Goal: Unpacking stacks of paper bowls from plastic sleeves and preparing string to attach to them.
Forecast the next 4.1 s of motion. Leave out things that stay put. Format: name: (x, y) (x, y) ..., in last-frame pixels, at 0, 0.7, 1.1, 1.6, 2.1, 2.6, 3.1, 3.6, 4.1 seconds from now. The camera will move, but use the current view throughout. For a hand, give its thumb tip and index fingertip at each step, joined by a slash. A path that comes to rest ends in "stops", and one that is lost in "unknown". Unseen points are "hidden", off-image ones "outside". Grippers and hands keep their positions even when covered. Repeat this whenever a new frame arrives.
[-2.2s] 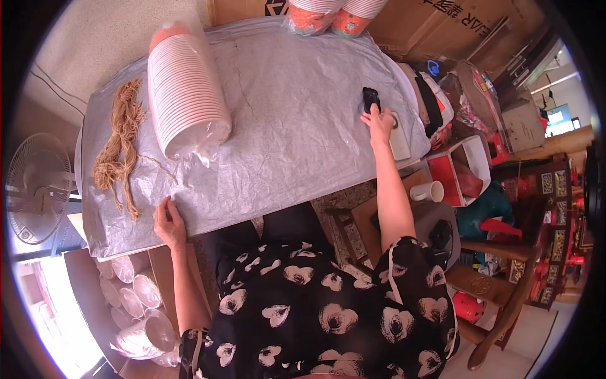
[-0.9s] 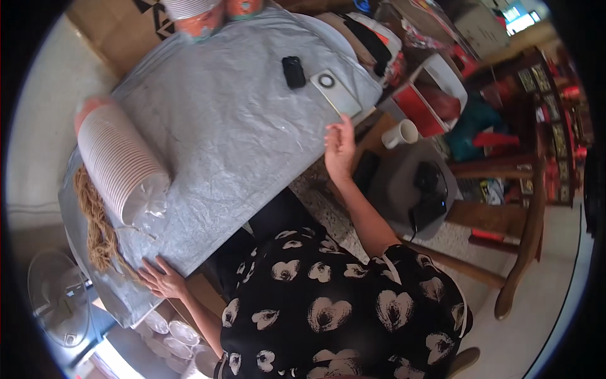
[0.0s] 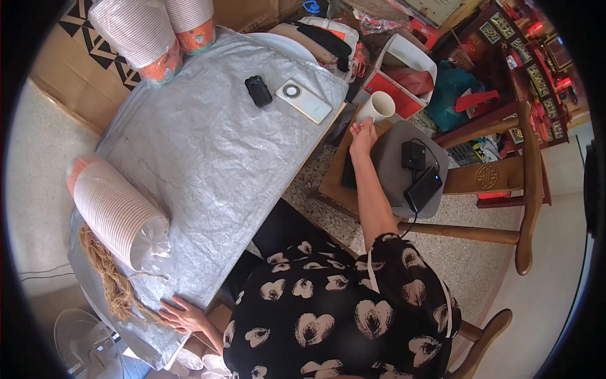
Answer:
white mug: (377, 108) (249, 207) (229, 328) (201, 335) (255, 317) (365, 45) (378, 101) (384, 122) (388, 118)
left hand: (174, 296)/(159, 301) (179, 294)/(164, 299) (180, 291)/(164, 296) (181, 295)/(165, 301) (179, 293)/(163, 298) (180, 294)/(164, 299) (175, 294)/(160, 297) (179, 295)/(164, 299) (178, 285)/(159, 293)
right hand: (371, 117)/(361, 123) (290, 228)/(274, 218) (280, 365)/(273, 334) outside (294, 370)/(287, 332) (385, 70)/(379, 81) (375, 107)/(365, 114) (381, 126)/(370, 130) (376, 126)/(366, 128)

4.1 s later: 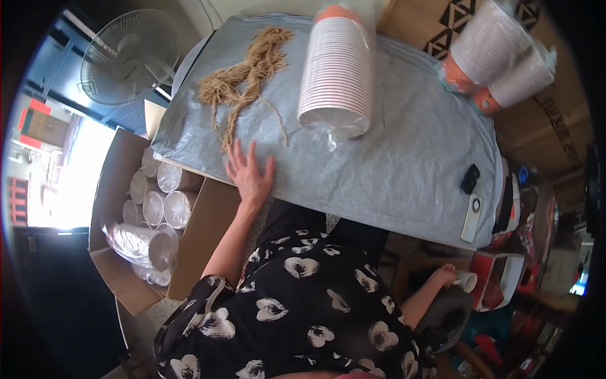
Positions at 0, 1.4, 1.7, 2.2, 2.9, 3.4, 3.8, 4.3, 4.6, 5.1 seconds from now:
sleeved stack of paper bowls with strings: (338, 74) outside outside outside (343, 40) stops
stack of orange paper bowls: (483, 49) (483, 49) (483, 49) (483, 49) (485, 45) (471, 40) (399, 109) (398, 104) (390, 107) (394, 124)
clear plastic sleeve: (483, 49) (483, 49) (483, 49) (483, 49) (487, 43) (468, 33) (388, 114) (395, 110) (386, 117) (389, 144)
left hand: (270, 159)/(252, 140) outside outside outside (480, 14)/(504, 12) (471, 81)/(474, 70) (395, 176)/(395, 170) (361, 176)/(368, 153) (357, 203)/(366, 194) (365, 217)/(362, 211)
right hand: (456, 275)/(451, 267) (413, 197)/(414, 197) (410, 199)/(412, 199) (410, 199)/(411, 199) (406, 200)/(409, 201) (407, 201)/(409, 201) (406, 180)/(433, 162) (420, 154)/(431, 126) (401, 175)/(409, 168) (372, 216)/(368, 212)

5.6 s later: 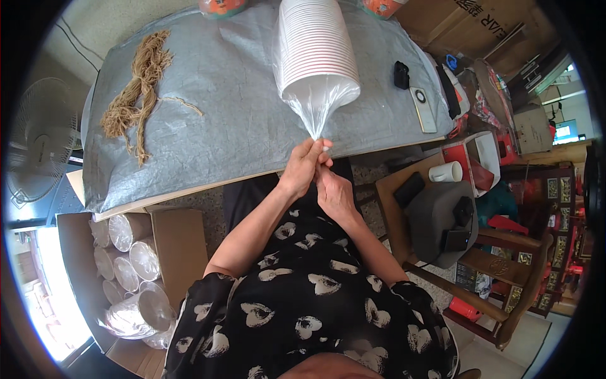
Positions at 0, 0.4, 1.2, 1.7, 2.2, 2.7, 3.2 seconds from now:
stack of orange paper bowls: (316, 47) (319, 51) (306, 70) (302, 70) (321, 4) outside outside
clear plastic sleeve: (316, 71) (317, 75) (302, 92) (295, 87) (315, 14) outside outside
left hand: (322, 141)/(332, 146) (309, 125)/(318, 133) (278, 227)/(274, 238) (252, 65)/(253, 80) (312, 19)/outside (259, 13)/outside unknown
right hand: (317, 175)/(319, 172) (316, 207)/(319, 209) (348, 62)/(341, 64) (349, 59)/(318, 66) (351, 25)/(330, 25) outside unknown

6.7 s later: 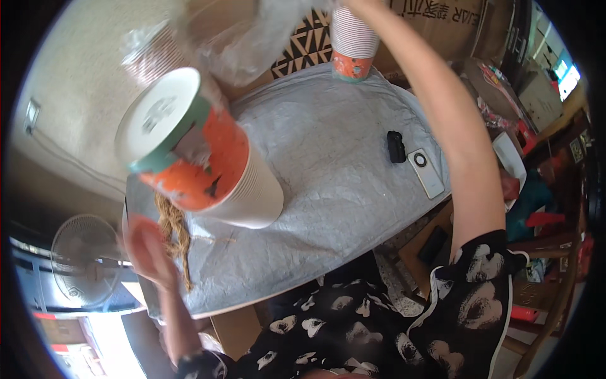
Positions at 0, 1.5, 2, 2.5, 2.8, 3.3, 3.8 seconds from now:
stack of orange paper bowls: (210, 166) (210, 166) (210, 166) (210, 166) (207, 175) (273, 116) (283, 141)
clear plastic sleeve: (251, 38) (232, 103) hidden hidden hidden (241, 111) (241, 111)
left hand: (148, 229)/(141, 218) (286, 285)/(280, 264) (292, 275)/(275, 249) (287, 281)/(277, 265) (246, 230)/(197, 202) (290, 190)/(229, 163) (296, 154)/(260, 150)
right hand: outside (256, 102)/(253, 96) (292, 224)/(287, 204) (308, 257)/(295, 241) (295, 212)/(299, 174) (334, 154)/(321, 141) (323, 133)/(320, 137)

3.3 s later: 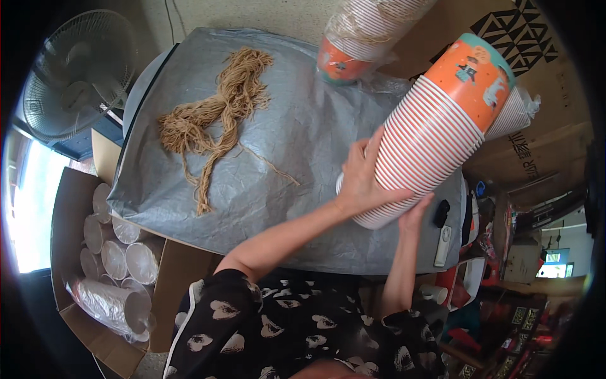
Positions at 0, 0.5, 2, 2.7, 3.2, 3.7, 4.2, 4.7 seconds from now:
black hole punch: (441, 213) (441, 213) (441, 213) (441, 213) (441, 212) (372, 149) (133, 167) (133, 166)
stack of orange paper bowls: (431, 133) (400, 146) (420, 141) stops
bundle of jute strings: (218, 114) (218, 114) (217, 115) (208, 130) (203, 141) stops
left hand: (406, 197)/(374, 127) (412, 170)/(377, 134) (193, 140)/(185, 92) (138, 159)/(140, 142) (140, 179)/(133, 163) (131, 183)/(124, 170) (134, 185)/(122, 173) (115, 191)/(110, 183)
right hand: (433, 194)/(418, 171) (428, 169)/(415, 166) (230, 243)/(216, 220) (247, 236)/(245, 227) (433, 219)/(439, 220) (369, 184)/(374, 177) (156, 179)/(146, 169) (317, 231)/(314, 226)

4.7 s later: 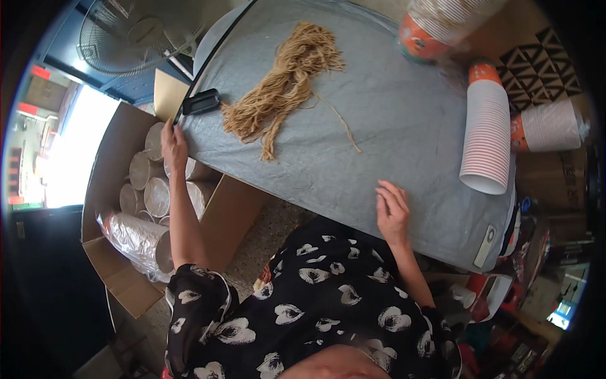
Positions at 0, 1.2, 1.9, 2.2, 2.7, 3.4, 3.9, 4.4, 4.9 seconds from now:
stack of orange paper bowls: (486, 131) (486, 131) (486, 131) (486, 131) (486, 131) (486, 131) (491, 138) (498, 137) (490, 148)
bundle of jute strings: (282, 85) (295, 79) (294, 86) (296, 91) (293, 99) (275, 73) (270, 80) stops
single orange paper bowl: hidden hidden hidden hidden hidden hidden (487, 186) (489, 188) (480, 235)
left hand: (176, 126)/(171, 119) (269, 129)/(266, 126) (310, 103)/(297, 108) (291, 94)/(290, 101) (291, 105)/(280, 105) (298, 83)/(299, 68) (478, 168)/(482, 166) (486, 174)/(486, 170) (460, 176)/(461, 170)
right hand: (381, 196)/(380, 190) (369, 200)/(369, 193) (305, 129)/(306, 134) (307, 131)/(300, 134) (318, 174)/(314, 174) (444, 195)/(443, 191) (492, 177)/(482, 176) (486, 175)/(482, 183) (464, 244)/(469, 249)

